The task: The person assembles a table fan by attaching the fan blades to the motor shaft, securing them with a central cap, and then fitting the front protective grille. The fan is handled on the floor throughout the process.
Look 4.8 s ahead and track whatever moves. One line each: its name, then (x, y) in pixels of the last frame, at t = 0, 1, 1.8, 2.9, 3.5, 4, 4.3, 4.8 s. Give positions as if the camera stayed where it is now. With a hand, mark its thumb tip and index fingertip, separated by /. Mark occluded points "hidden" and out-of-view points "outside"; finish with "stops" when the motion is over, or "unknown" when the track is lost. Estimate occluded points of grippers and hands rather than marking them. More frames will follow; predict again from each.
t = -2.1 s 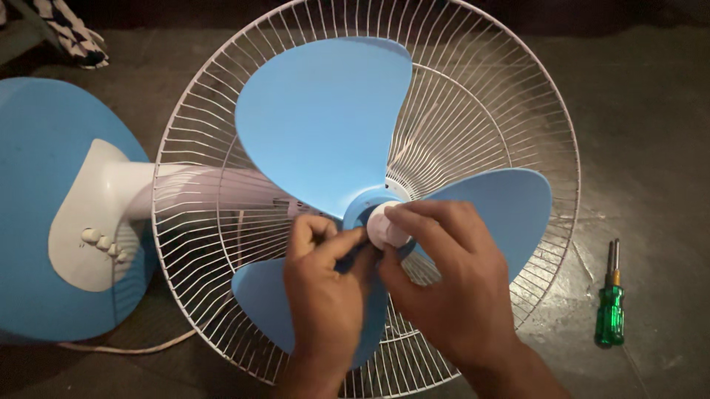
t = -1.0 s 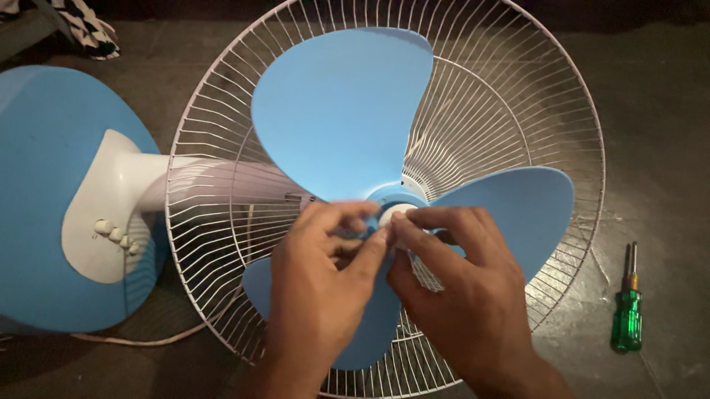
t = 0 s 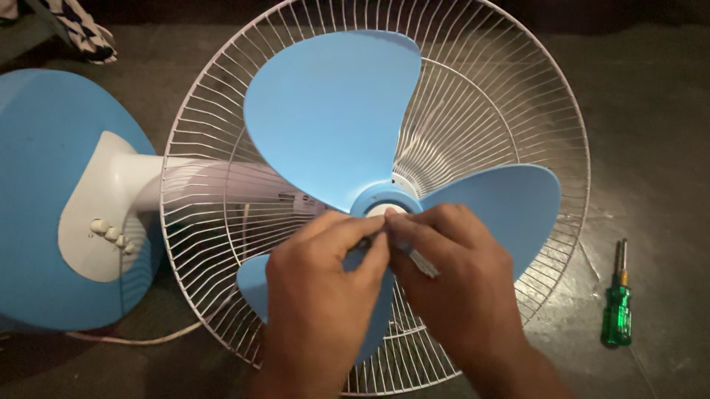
blue three-blade fan propeller: (386, 213) (372, 210) (371, 215) (370, 214) (373, 214) (372, 213) (367, 211) (375, 222)
left hand: (386, 238)/(380, 215) (397, 240)/(374, 237) (401, 244)/(370, 235) stops
right hand: (390, 251)/(388, 212) (472, 202)/(458, 183) (379, 319)/(376, 300) (439, 272)/(424, 265) (393, 288)/(392, 264) (458, 263)/(450, 255) (365, 322)/(376, 305) (447, 241)/(454, 196)

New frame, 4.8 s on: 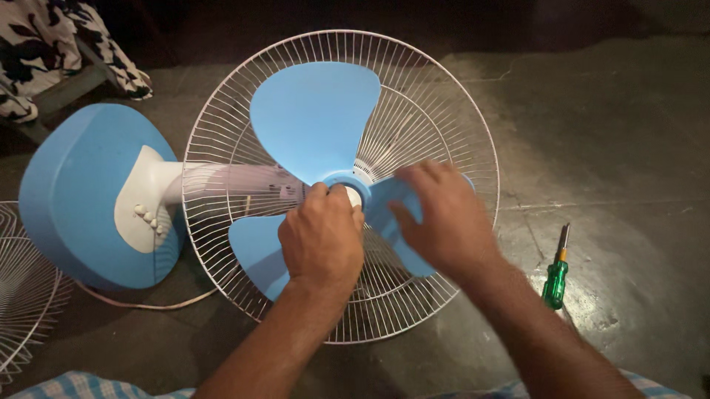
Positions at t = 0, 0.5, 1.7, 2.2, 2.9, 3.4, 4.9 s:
right hand: (394, 208)/(398, 176) (432, 219)/(417, 215) (403, 241)/(394, 235) (342, 263)/(350, 254) (397, 248)/(392, 241) (344, 271)/(347, 251) (402, 207)/(399, 174)

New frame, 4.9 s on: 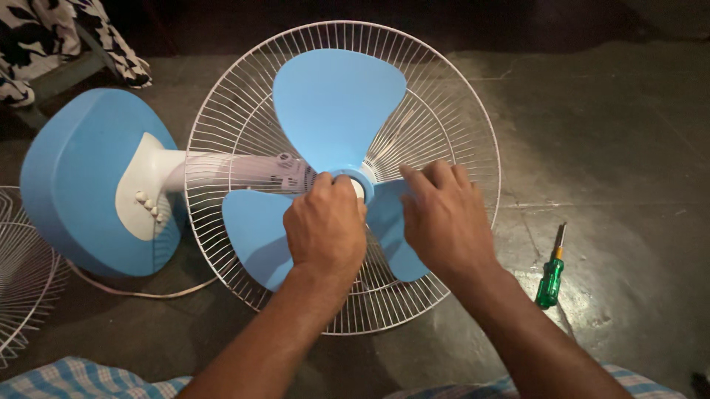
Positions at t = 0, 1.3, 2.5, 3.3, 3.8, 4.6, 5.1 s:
right hand: (406, 202)/(404, 169) (425, 213)/(414, 203) (412, 232)/(407, 226) (385, 222)/(393, 183) (399, 238)/(390, 227) (392, 194)/(392, 150) (365, 254)/(367, 242)

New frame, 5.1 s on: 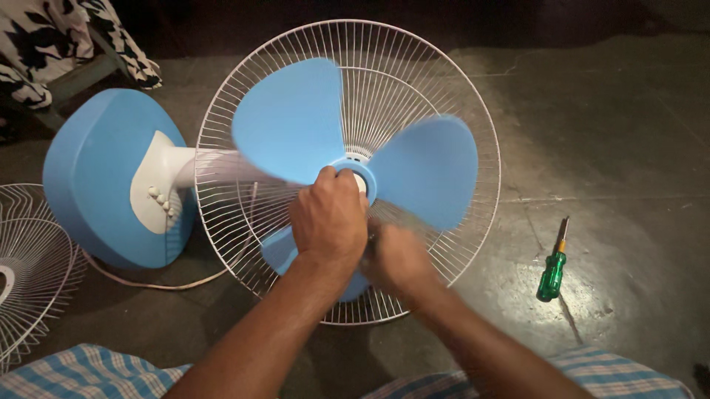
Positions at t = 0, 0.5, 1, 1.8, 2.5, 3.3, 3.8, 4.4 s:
right hand: (364, 248)/(366, 235) (387, 192)/(394, 155) (390, 242)/(386, 224) (408, 191)/(402, 164) (354, 244)/(363, 241) (392, 241)/(390, 242) (379, 222)/(384, 220) (418, 181)/(417, 169)

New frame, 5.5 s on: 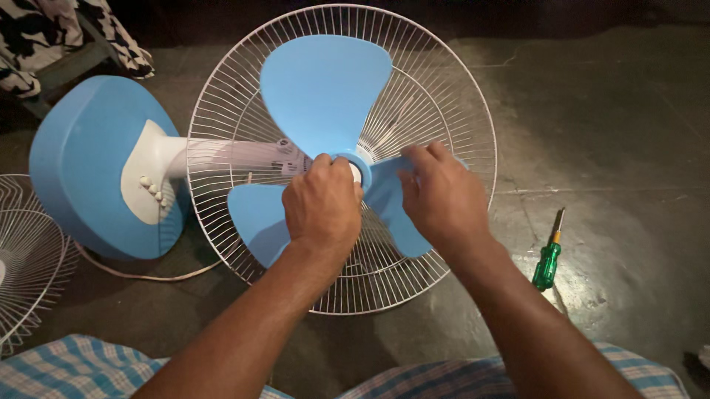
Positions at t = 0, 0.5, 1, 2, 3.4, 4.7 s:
left hand: (361, 187)/(344, 180) (358, 186)/(343, 180) (359, 186)/(343, 179) (359, 186)/(342, 179) (356, 181)/(345, 177) (342, 184)/(343, 185)
right hand: (400, 173)/(406, 154) (341, 248)/(353, 241) (403, 170)/(412, 142) (367, 214)/(371, 219) (380, 183)/(387, 152) (377, 192)/(377, 180)

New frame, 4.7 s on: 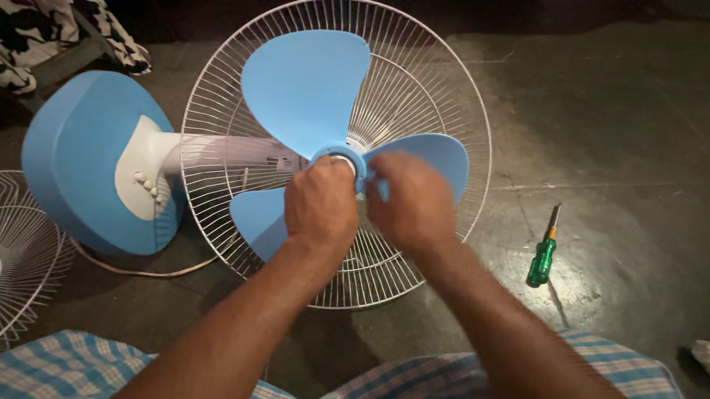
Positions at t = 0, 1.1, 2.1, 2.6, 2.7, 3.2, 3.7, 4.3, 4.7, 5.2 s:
right hand: (373, 189)/(373, 176) (360, 207)/(362, 194) (334, 248)/(345, 241) (398, 166)/(407, 142) (408, 177)/(409, 170) (345, 240)/(353, 239) (387, 169)/(398, 131) (357, 239)/(364, 236) (352, 223)/(358, 218) (415, 180)/(403, 170)

